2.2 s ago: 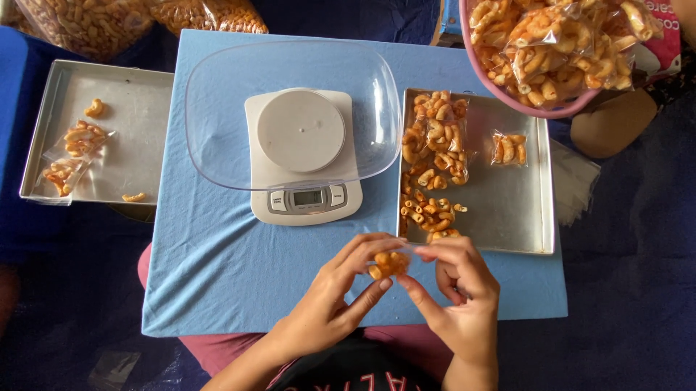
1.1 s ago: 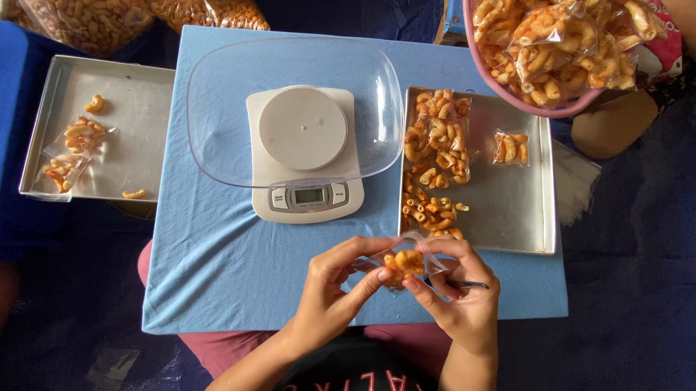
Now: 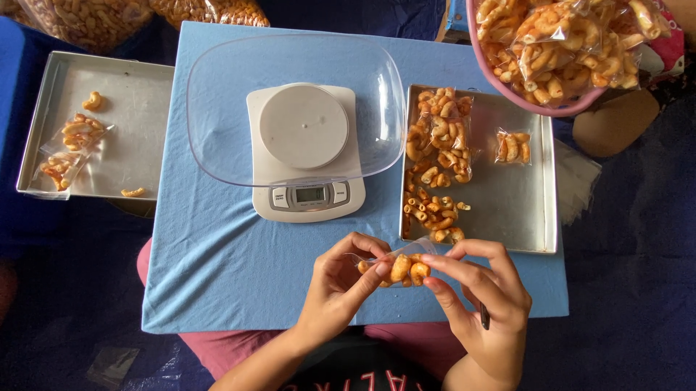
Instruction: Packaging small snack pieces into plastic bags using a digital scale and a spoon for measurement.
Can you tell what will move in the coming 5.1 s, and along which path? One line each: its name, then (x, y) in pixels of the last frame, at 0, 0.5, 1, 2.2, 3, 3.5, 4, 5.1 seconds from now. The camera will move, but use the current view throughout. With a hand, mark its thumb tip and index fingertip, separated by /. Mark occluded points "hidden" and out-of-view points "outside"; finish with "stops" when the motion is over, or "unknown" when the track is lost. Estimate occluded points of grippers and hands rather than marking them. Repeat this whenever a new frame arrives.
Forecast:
black spoon: (484, 315) (516, 303) (487, 297) (462, 304) (457, 293) (495, 291) (480, 295) (460, 292)
left hand: (386, 269)/(387, 262) (391, 270)/(386, 258) (390, 273)/(382, 253) (401, 284)/(406, 250) (399, 279)/(406, 249) (389, 268)/(399, 246) (387, 269)/(387, 260) (391, 274)/(404, 246)
right hand: (425, 276)/(431, 258) (449, 270)/(463, 252) (422, 263)/(440, 258) (403, 275)/(411, 258) (417, 272)/(412, 247) (421, 268)/(442, 254) (412, 262)/(432, 253) (405, 267)/(407, 256)

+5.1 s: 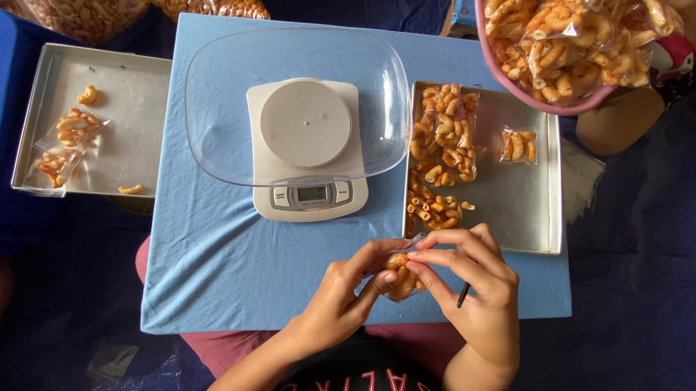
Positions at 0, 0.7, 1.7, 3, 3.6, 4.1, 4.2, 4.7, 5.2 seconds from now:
small clear bag of macaroni snacks: (402, 275) (396, 264) (357, 234) (309, 119) (309, 119) (315, 119) (320, 115) (406, 244) (398, 264)
black spoon: (464, 293) (482, 274) (490, 294) (489, 284) (489, 284) (481, 281) (481, 281) (462, 277) (470, 290)
left hand: (394, 274)/(407, 246) (383, 260)/(397, 245) (336, 242)/(342, 227) (278, 89)/(273, 69) (290, 103)/(284, 80) (313, 114)/(304, 98) (317, 111)/(310, 96) (396, 304)/(410, 288) (401, 288)/(396, 257)
right hand: (408, 267)/(411, 256) (403, 288)/(439, 233) (405, 295)/(440, 240) (427, 264)/(446, 234) (426, 264)/(448, 233) (422, 263)/(442, 231) (422, 262)/(441, 230) (397, 286)/(428, 235) (390, 300)/(411, 251)

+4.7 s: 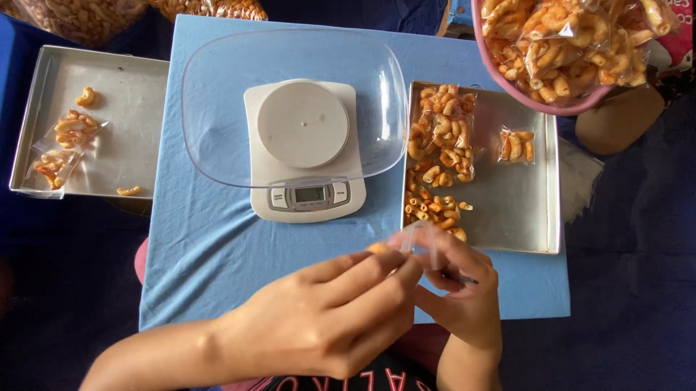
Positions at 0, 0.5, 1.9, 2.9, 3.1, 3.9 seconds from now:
small clear bag of macaroni snacks: (405, 245) (398, 266) (389, 274) (390, 278) stops
black spoon: (461, 278) (469, 291) (471, 293) (473, 297) (472, 296) (477, 293)
left hand: (395, 305)/(409, 289) (400, 289)/(395, 259) (395, 286)/(401, 238) (368, 269)/(355, 265) (369, 269)/(342, 271) (389, 274)/(330, 190)
right hand: (397, 287)/(426, 237) (390, 301)/(410, 252) (410, 270)/(417, 261) stops

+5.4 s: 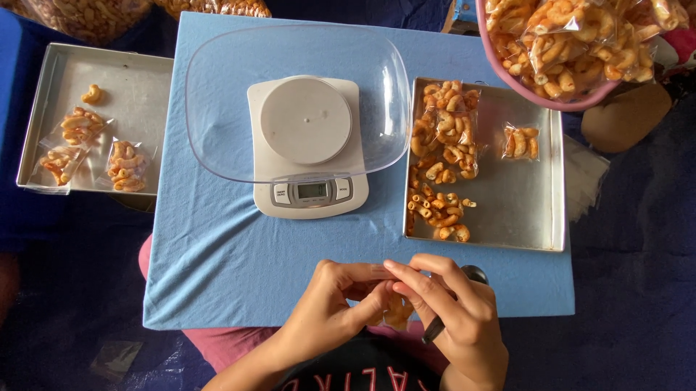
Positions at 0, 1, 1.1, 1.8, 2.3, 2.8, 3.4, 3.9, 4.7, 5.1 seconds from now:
small clear bag of macaroni snacks: (396, 310) (377, 278) (375, 266) (391, 277) (390, 278) (399, 290) (400, 303) (401, 332) (414, 317) (404, 319)
black spoon: (451, 304) (492, 318) (469, 326) (483, 293) (473, 275) (486, 274) (498, 295) (494, 315) (502, 313) (475, 324)
thin clear plastic strip: hidden (437, 280) (403, 304) (412, 255) (395, 274) (384, 274) (369, 273) stops
left hand: (392, 293)/(405, 293) (368, 268)/(388, 248) (365, 260)/(380, 233) (382, 274)/(375, 270) (378, 296)/(380, 278) (380, 282)/(396, 264) (371, 297)/(392, 272) (371, 343)/(383, 339) (392, 333)/(389, 337) (392, 363)/(387, 341)
right hand: (397, 284)/(390, 261) (451, 265)/(447, 253) (423, 305)/(404, 293) (410, 284)/(424, 246) (407, 274)/(418, 255) (420, 275)/(432, 265) (425, 284)/(426, 280) (440, 333)/(436, 330) (462, 358)/(459, 272) (399, 343)/(405, 308)

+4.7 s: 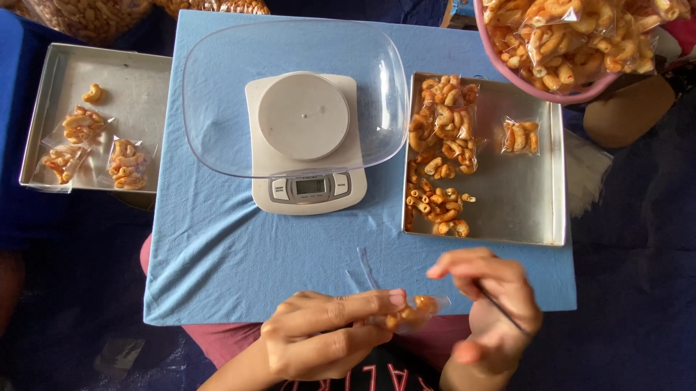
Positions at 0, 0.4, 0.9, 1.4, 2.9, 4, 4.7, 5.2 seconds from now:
small clear bag of macaroni snacks: (411, 313) (402, 314) (401, 323) (536, 177) (524, 180) stops
small clear bag of macaroni snacks: (128, 163) (128, 163) (128, 163) (128, 163) (132, 167) (326, 293) (382, 242) (382, 243)
black spoon: (501, 310) (474, 321) (475, 330) (581, 237) (536, 240) (408, 314) (452, 269) (463, 272)
left hand: (391, 330)/(388, 333) (392, 360)/(386, 338) (375, 342)/(356, 322) (311, 293)/(334, 264) (155, 172)/(125, 160) (292, 332)/(339, 296) (385, 288)/(369, 208) (379, 270)/(387, 219)
right hand: (460, 355)/(459, 269) (398, 339)/(404, 305) (417, 338)/(414, 321) (533, 210)/(547, 196) (494, 222)/(504, 201) (358, 310)/(349, 263) (387, 261)/(400, 234) (400, 258)/(413, 232)

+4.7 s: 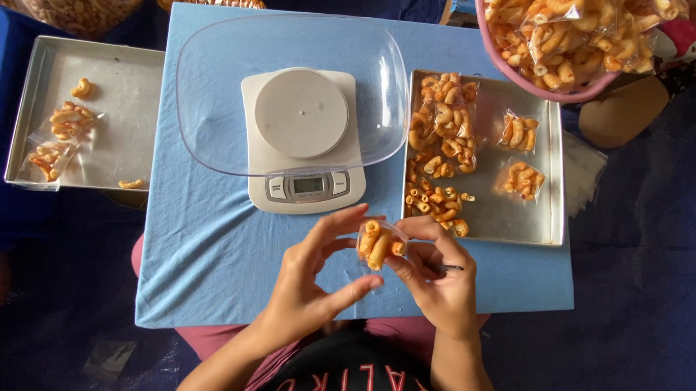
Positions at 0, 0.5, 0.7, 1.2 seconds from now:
left hand: (382, 288)/(366, 208) (375, 271)/(383, 219) (380, 269)/(383, 223) (379, 264)/(380, 224)
right hand: (383, 261)/(396, 233) (395, 257)/(409, 231) (397, 251)/(410, 230) (391, 256)/(405, 224)

